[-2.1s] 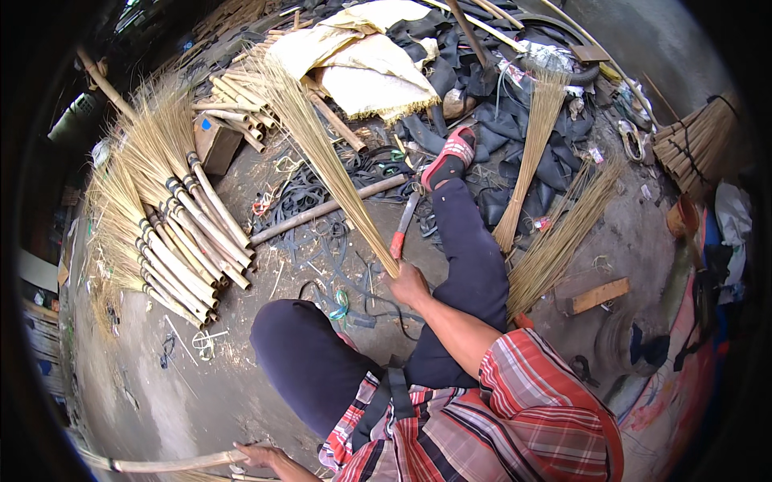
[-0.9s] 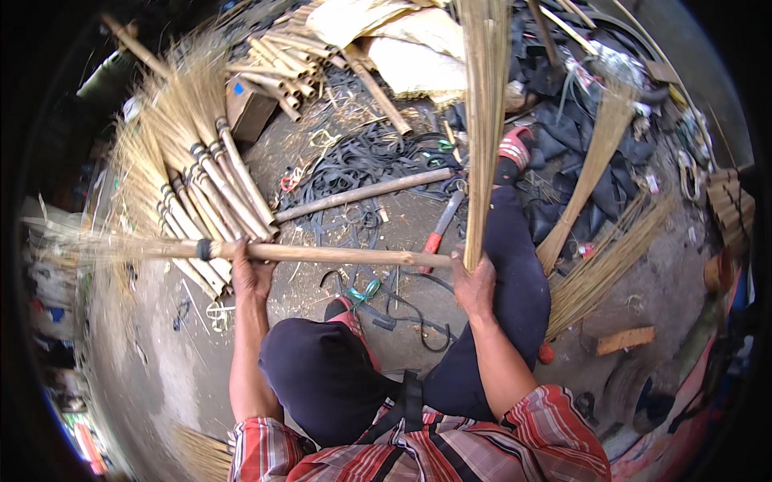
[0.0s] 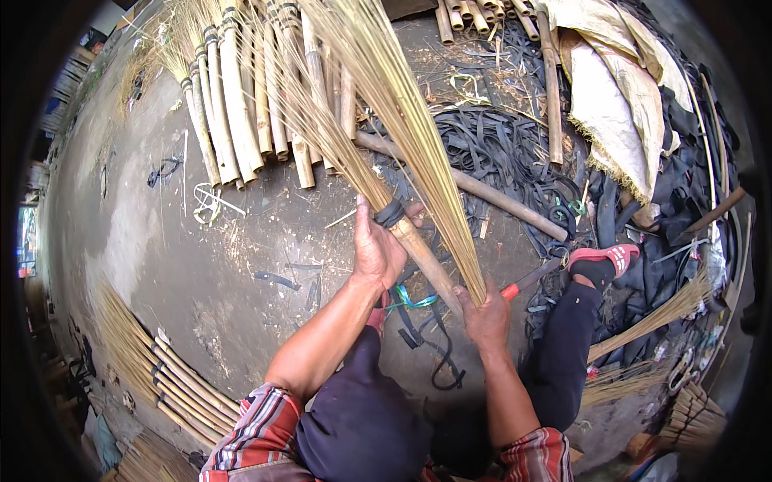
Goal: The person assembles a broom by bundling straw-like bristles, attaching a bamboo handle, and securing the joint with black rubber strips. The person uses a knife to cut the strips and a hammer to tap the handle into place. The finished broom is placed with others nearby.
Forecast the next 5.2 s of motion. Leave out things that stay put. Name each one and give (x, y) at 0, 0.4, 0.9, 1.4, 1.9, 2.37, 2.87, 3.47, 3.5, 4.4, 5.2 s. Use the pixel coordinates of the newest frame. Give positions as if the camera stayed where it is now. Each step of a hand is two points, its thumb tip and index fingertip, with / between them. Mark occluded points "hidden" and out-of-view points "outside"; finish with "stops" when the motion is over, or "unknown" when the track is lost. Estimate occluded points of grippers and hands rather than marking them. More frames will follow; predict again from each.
bundle of straw bristles: (410, 127) (395, 139) (327, 177) (348, 174) (360, 186) (368, 180) (378, 170) (373, 167) (373, 167) (362, 165) (205, 255)
bamboo broom handle: (420, 251) (422, 251) (431, 262) (431, 275) (436, 285) (439, 292) (440, 292) (439, 292) (438, 293) (428, 292) (508, 290)
left hand: (364, 194)/(399, 191) (353, 211)/(396, 191) (428, 226)/(414, 208) (432, 233)/(423, 211) (432, 236)/(412, 202) (434, 240)/(428, 216) (436, 235)/(428, 221) (433, 232)/(420, 215) (434, 233)/(420, 215) (421, 228)/(411, 218) (329, 288)/(323, 234)
right hand: (457, 288)/(474, 285) (454, 293)/(476, 285) (453, 266)/(460, 251) (415, 280)/(427, 234) (408, 286)/(413, 247) (414, 295)/(410, 262) (418, 278)/(416, 259) (411, 272)/(413, 258) (412, 272)/(413, 258) (404, 266)/(415, 249) (363, 257)/(364, 250)

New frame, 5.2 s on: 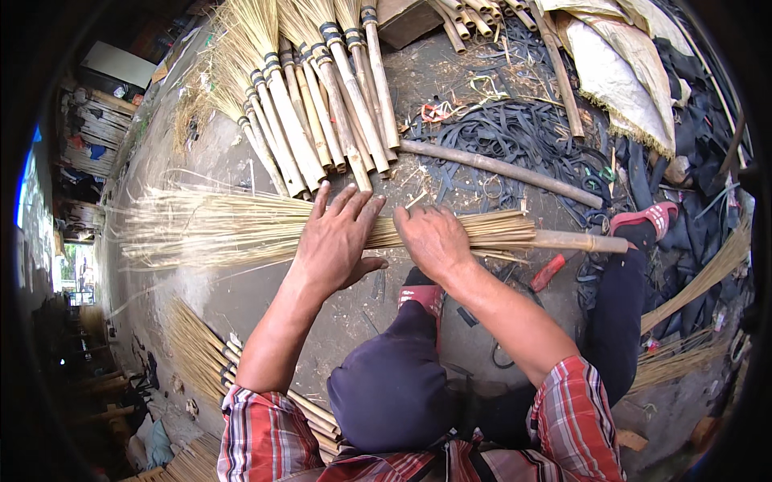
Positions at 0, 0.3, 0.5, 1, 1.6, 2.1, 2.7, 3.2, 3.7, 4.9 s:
bundle of straw bristles: (283, 229) (381, 272) (409, 276) (410, 282) (418, 276) (417, 279) (394, 297) (398, 294) (419, 310) (429, 300)
bamboo broom handle: (537, 239) (575, 215) (572, 209) (544, 211) (537, 199) (540, 202) (542, 206) (548, 196) (570, 190) (567, 196)
black rubber strip: hidden hidden hidden hidden hidden (589, 276) (441, 255) (450, 279) (461, 282) (456, 286)
green plastic twine: (469, 279) (469, 279) (469, 279) (469, 279) (469, 279) (469, 279) (469, 279) (469, 279) (457, 249) (353, 221)
left hand: (385, 250)/(376, 203) (422, 286)/(412, 252) (440, 284)/(427, 257) (434, 286)/(425, 264) (432, 285)/(422, 266) (433, 288)/(424, 267) (430, 276)/(424, 259) (441, 290)/(437, 271) (460, 304)/(469, 292) (469, 275)/(466, 300)
right hand: (412, 228)/(412, 221) (444, 254)/(445, 248) (456, 253)/(456, 242) (494, 305)/(500, 300) (574, 283)/(580, 277) (572, 278)/(576, 274) (444, 268)/(450, 258) (459, 292)/(462, 290) (475, 269)/(478, 263) (479, 293)/(478, 290)

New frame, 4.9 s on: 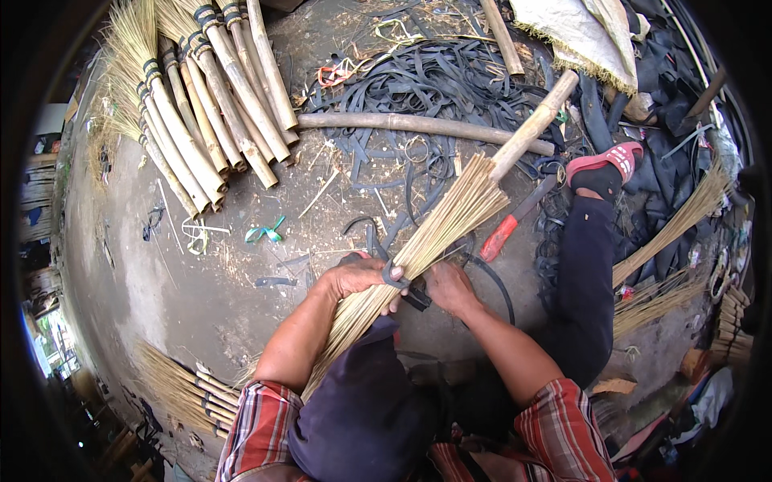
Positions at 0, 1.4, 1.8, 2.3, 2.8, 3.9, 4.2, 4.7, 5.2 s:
bundle of straw bristles: (364, 304) (361, 313) (366, 293) (362, 294) (370, 285) (362, 283) (361, 283) (362, 291) (348, 292)
bamboo broom handle: (513, 151) (482, 148) (492, 147) (489, 151) (488, 147) (492, 172) (488, 177) (493, 183) (489, 189)
red-handled knife: (515, 217) (515, 217) (515, 217) (515, 217) (515, 218) (488, 234) (483, 243) (487, 243) (476, 261)
black rubber strip: (393, 276) (406, 256) (403, 256) (397, 257) hidden hidden hidden hidden hidden
left hand: (403, 269)/(407, 292) (417, 266)/(399, 249) (415, 269)/(400, 257) (413, 267)/(393, 251) (414, 264)/(398, 242) (417, 270)/(405, 252) (417, 269)/(405, 248) (417, 272)/(407, 256) (419, 272)/(407, 254)
right hand: (422, 274)/(421, 271) (415, 277)/(423, 275) (428, 265)/(435, 264) (398, 285)/(402, 282) (495, 226)/(516, 230) (492, 251)/(500, 243) (481, 259)/(489, 251) (499, 251)/(505, 245) (481, 279)/(488, 271)

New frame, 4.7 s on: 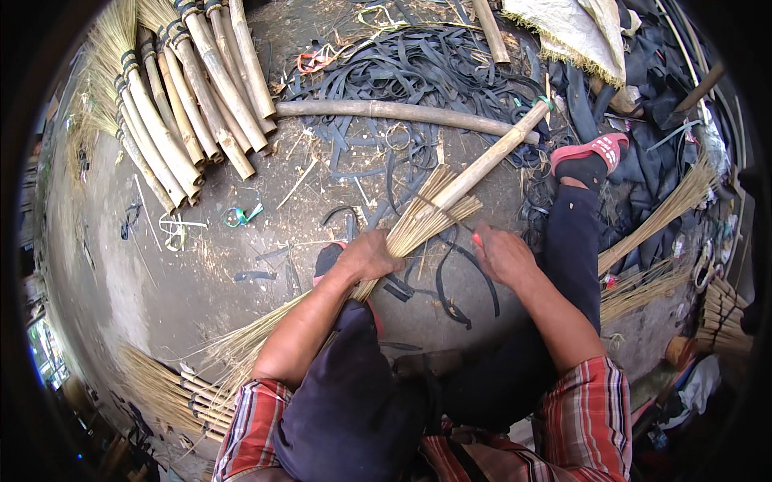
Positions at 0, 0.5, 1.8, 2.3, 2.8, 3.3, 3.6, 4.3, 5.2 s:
bundle of straw bristles: (344, 283) (329, 285) (304, 299) (301, 301) (298, 302) (298, 301) (296, 310) (296, 313) (297, 305)
red-handled knife: (470, 231) (460, 250) (500, 227) (472, 249) (485, 230) (450, 252) (477, 245) (481, 239) (483, 240)
left hand: (399, 263)/(388, 245) (401, 263)/(388, 244) (395, 259)/(379, 237) (403, 261)/(394, 237) (402, 263)/(392, 238) (398, 262)/(376, 231) (401, 264)/(394, 244) stops
right hand: (483, 239)/(489, 234) (465, 269)/(471, 260) (490, 243)/(496, 240) (473, 259)/(481, 251) (476, 252)/(484, 245) (459, 267)/(465, 258) (486, 253)/(493, 244) (488, 248)/(493, 240) (477, 259)/(482, 251)

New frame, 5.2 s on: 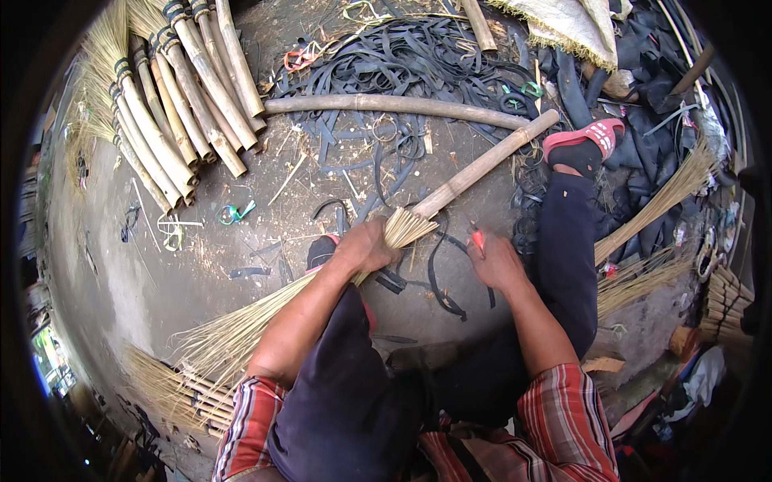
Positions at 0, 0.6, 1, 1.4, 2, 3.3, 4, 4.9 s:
bundle of straw bristles: (289, 299) (289, 296) (286, 291) (287, 298) (274, 306) (273, 300) (281, 293) (285, 289)
bamboo broom handle: (470, 175) (470, 182) (469, 181) (469, 185) (468, 185) (457, 191) (461, 184) (434, 152)
red-handled knife: (474, 229) (436, 253) (443, 250) (433, 255) (461, 230) stops
left hand: (397, 253)/(383, 231) (394, 257)/(381, 235) (390, 254)/(375, 234) (395, 260)/(380, 237) (395, 266)/(393, 263) (385, 255)/(368, 237) (377, 254)/(361, 236) (364, 241)/(344, 224)
right hand: (468, 249)/(474, 240) (444, 268)/(451, 260) (441, 264)/(449, 257) (436, 271)/(444, 264) (445, 254)/(458, 222) (394, 227)/(392, 223) (388, 235)/(379, 215) (496, 194)/(499, 192)

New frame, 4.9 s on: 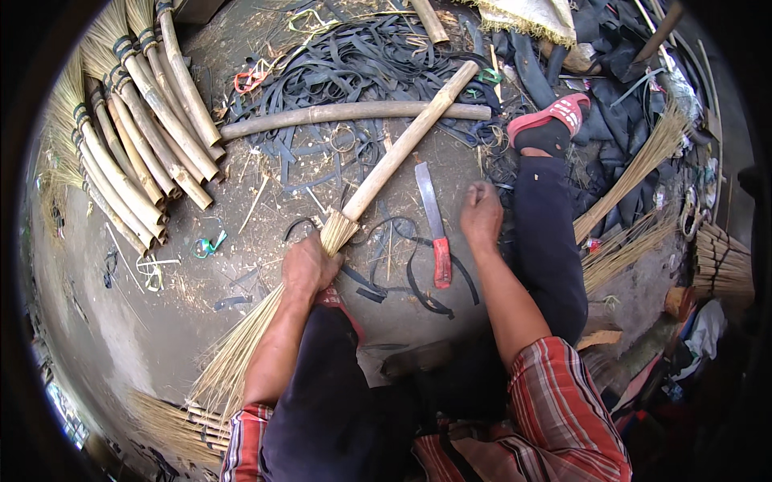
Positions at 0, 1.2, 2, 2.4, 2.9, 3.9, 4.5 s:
bundle of straw bristles: (268, 316) (265, 321) (271, 323) (270, 323) (292, 336) (274, 331) (272, 334)
bamboo broom handle: (396, 154) (400, 156) (401, 159) (401, 159) (452, 179) (414, 160) (413, 164)
black rubber strip: (481, 183) (378, 241) (343, 237) (345, 243) (363, 270) (353, 242) (347, 243)
left hand: (338, 256)/(316, 242) (342, 256)/(322, 246) (345, 253)/(312, 226) (346, 254)/(326, 241) (360, 302)/(360, 287) (357, 256)/(340, 246) (362, 261)/(344, 247)
right hand: (465, 188)/(468, 185) (397, 235)/(392, 227) (351, 250)/(362, 264) (358, 253)/(363, 263) (380, 257)/(383, 252) (356, 241)/(364, 260) (337, 224)/(346, 246)

